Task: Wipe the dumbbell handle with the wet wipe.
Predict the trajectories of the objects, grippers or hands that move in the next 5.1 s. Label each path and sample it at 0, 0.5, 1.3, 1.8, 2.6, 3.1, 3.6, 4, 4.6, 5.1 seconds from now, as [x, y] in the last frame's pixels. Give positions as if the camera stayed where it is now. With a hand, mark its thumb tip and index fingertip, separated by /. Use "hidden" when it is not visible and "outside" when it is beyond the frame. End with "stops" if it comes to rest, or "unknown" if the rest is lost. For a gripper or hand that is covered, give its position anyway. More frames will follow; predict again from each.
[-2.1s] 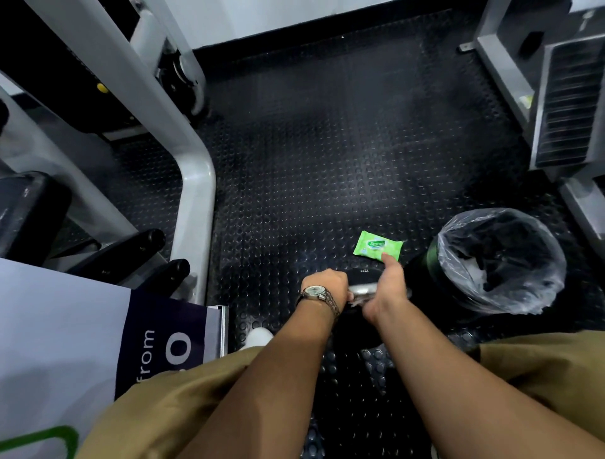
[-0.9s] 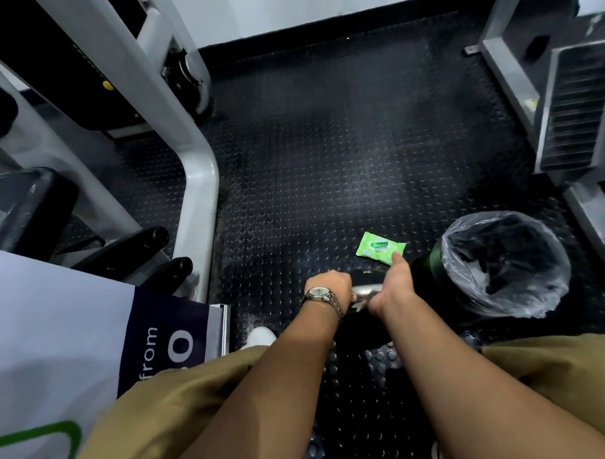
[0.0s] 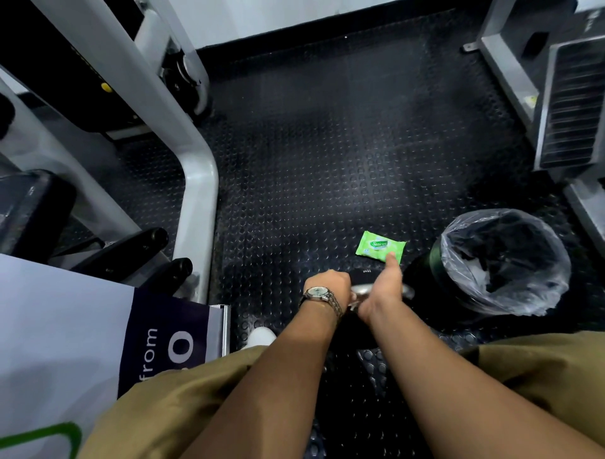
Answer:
white wet wipe: [357, 301] [361, 303] [367, 283] [371, 279] [362, 286] [364, 287] [362, 287] [369, 284] [363, 287] [367, 281]
right hand: [383, 247]/[359, 263] [392, 250]/[370, 268] [400, 260]/[369, 271] [412, 267]/[378, 274] [396, 270]/[358, 280] [399, 272]/[361, 283] [393, 270]/[350, 286] [407, 271]/[370, 279] [387, 269]/[351, 282] [403, 273]/[367, 282]

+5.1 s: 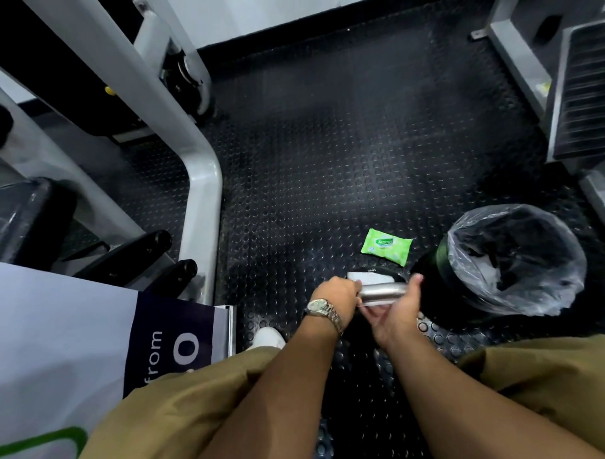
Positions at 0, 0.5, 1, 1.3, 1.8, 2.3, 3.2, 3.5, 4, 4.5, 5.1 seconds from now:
white wet wipe: [372, 281] [386, 298] [392, 303] [367, 305] [377, 280] [379, 280] [369, 280] [384, 284] [374, 282] [373, 280] [371, 295]
right hand: [408, 273]/[372, 282] [428, 277]/[398, 287] [434, 278]/[402, 288] [381, 273]/[344, 295] [424, 273]/[386, 279] [432, 275]/[401, 284] [390, 267]/[357, 280] [429, 272]/[401, 281] [406, 271]/[375, 283] [394, 268]/[361, 282] [378, 273]/[356, 291]

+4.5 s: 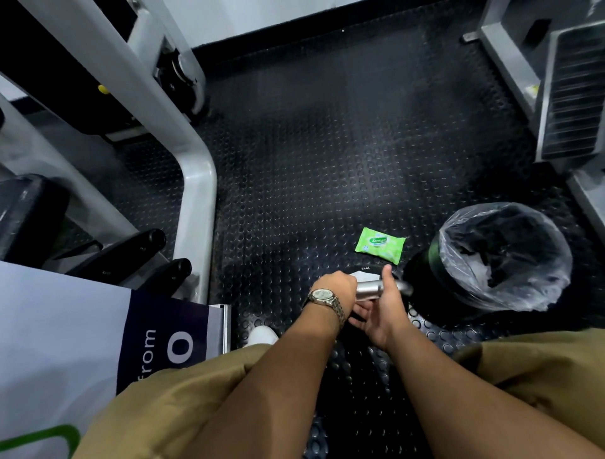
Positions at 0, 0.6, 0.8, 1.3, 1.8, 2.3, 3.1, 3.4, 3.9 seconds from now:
white wet wipe: [366, 277] [365, 291] [376, 298] [384, 274] [409, 286] [405, 287] [405, 287] [397, 279] [390, 277]
left hand: [345, 292]/[344, 290] [348, 293]/[344, 290] [354, 295]/[352, 286] [382, 331]/[361, 286] [383, 339]/[362, 280] [389, 342]/[363, 282] stops
right hand: [387, 265]/[355, 279] [372, 270]/[349, 288] [382, 280]/[377, 296] [393, 259]/[397, 284] [381, 252]/[403, 262] [372, 256]/[389, 270] [360, 261]/[385, 273] [367, 255]/[387, 273] [375, 256]/[386, 276]

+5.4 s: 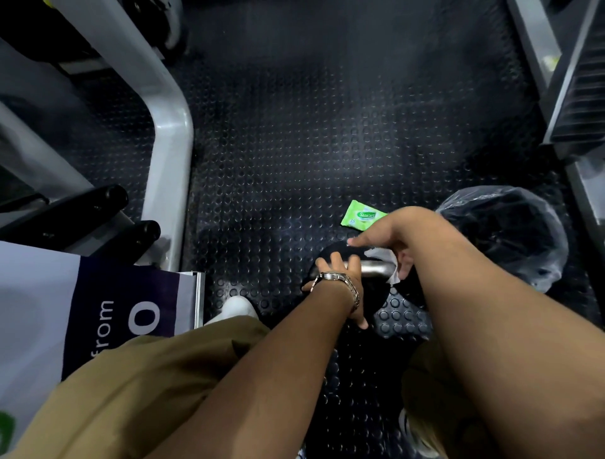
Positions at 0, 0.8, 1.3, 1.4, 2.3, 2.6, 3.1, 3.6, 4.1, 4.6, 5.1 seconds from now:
white wet wipe: [386, 260] [393, 276] [385, 260] [386, 263] [376, 258] [386, 262] [388, 260] [380, 263] [375, 258] [388, 267] [386, 261]
right hand: [345, 244]/[376, 253] [352, 245]/[370, 262] [345, 243]/[374, 253] [346, 242]/[372, 251] [355, 238]/[368, 260] [345, 241]/[371, 251] [347, 243]/[368, 255] [357, 239]/[368, 265] [365, 237]/[370, 256] [350, 241]/[371, 252] [346, 242]/[374, 255]

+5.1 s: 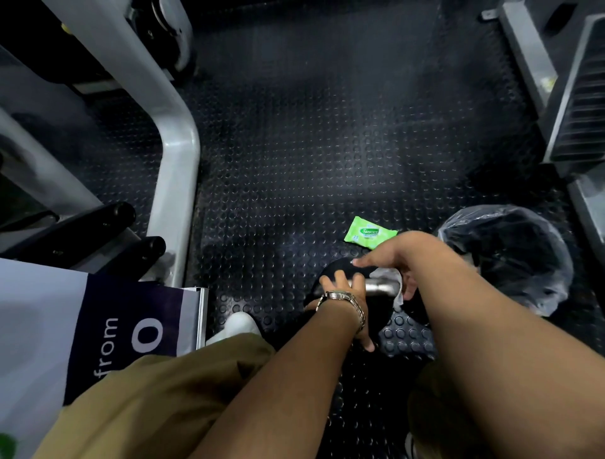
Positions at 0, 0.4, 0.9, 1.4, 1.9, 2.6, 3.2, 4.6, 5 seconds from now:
white wet wipe: [390, 279] [391, 288] [393, 292] [395, 289] [397, 284] [398, 290] [393, 284] hidden [414, 288]
left hand: [374, 353]/[352, 281] [375, 354]/[353, 276] [373, 353]/[352, 272] [371, 351]/[352, 276] [374, 354]/[352, 276] [374, 355]/[353, 277] [376, 355]/[353, 272] [374, 354]/[352, 281] [354, 339]/[351, 279]
right hand: [350, 260]/[378, 273] [356, 265]/[371, 282] [352, 265]/[367, 272] [346, 263]/[363, 271] [350, 262]/[371, 270] [352, 266]/[370, 273] [343, 263]/[363, 274] [411, 256]/[389, 272] [403, 255]/[384, 274]

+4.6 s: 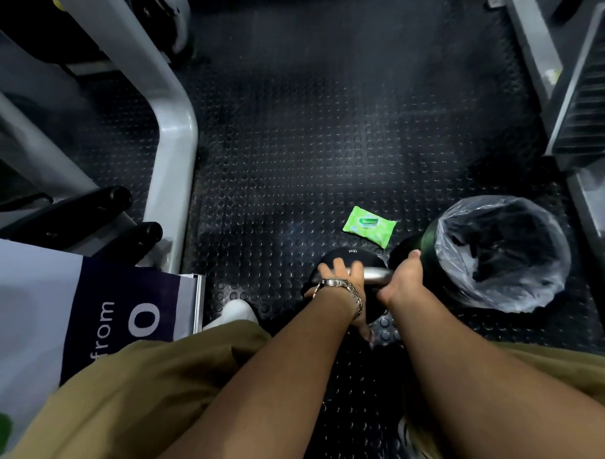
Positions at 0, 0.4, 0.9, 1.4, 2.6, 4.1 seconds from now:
left hand: [371, 341]/[351, 270] [351, 327]/[349, 267] [356, 332]/[350, 270] [356, 336]/[349, 273] [343, 276]/[343, 272] [345, 275]/[345, 273]
right hand: [410, 245]/[388, 261] [402, 243]/[382, 263] [413, 242]/[384, 270] [404, 245]/[379, 269] [401, 246]/[377, 254] [409, 242]/[384, 254]

